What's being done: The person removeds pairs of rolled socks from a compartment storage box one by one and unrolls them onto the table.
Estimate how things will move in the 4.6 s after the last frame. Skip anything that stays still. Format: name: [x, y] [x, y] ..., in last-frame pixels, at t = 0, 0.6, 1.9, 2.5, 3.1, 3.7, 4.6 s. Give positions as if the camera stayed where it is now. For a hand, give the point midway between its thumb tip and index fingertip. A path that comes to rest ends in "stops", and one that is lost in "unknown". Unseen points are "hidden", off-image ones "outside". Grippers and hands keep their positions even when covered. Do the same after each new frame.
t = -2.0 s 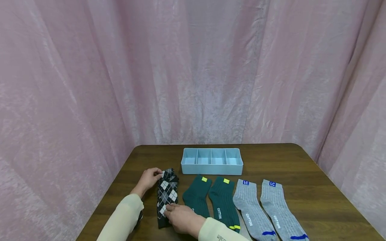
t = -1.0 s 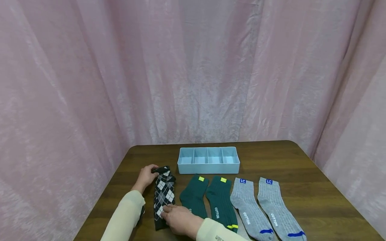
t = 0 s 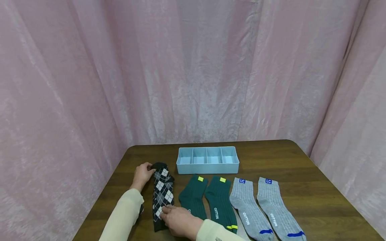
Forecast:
black and gray argyle sock: [163, 191] [164, 191] [164, 191] [155, 190] [151, 188] [151, 188] [148, 188]
left hand: [152, 167] [160, 173] [161, 170] [144, 175] [135, 181] [142, 184] [134, 189]
right hand: [161, 220] [162, 220] [161, 221] [165, 216] [164, 209] [161, 215] [167, 203]

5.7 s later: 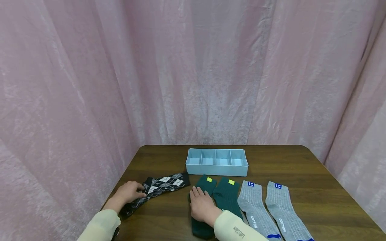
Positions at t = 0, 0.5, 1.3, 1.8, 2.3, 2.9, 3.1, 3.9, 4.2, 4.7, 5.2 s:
black and gray argyle sock: [154, 188] [152, 191] [158, 195] [162, 197] [170, 198] [173, 199] [173, 199] [172, 198] [172, 198] [169, 197] [166, 196]
left hand: [143, 191] [141, 195] [153, 197] [159, 197] [167, 199] [170, 198] [166, 195] [159, 195] [158, 195] stops
right hand: [188, 199] [189, 200] [189, 200] [189, 200] [183, 202] [178, 204] stops

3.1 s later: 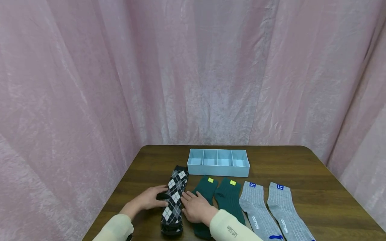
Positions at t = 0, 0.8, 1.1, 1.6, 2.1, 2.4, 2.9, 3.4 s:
black and gray argyle sock: [174, 199] [173, 198] [173, 198] [170, 197] [168, 196] [160, 196] [154, 196] [154, 198]
left hand: [167, 195] [161, 195] [159, 194] [158, 192] [156, 194] [150, 195] [150, 190] [159, 191]

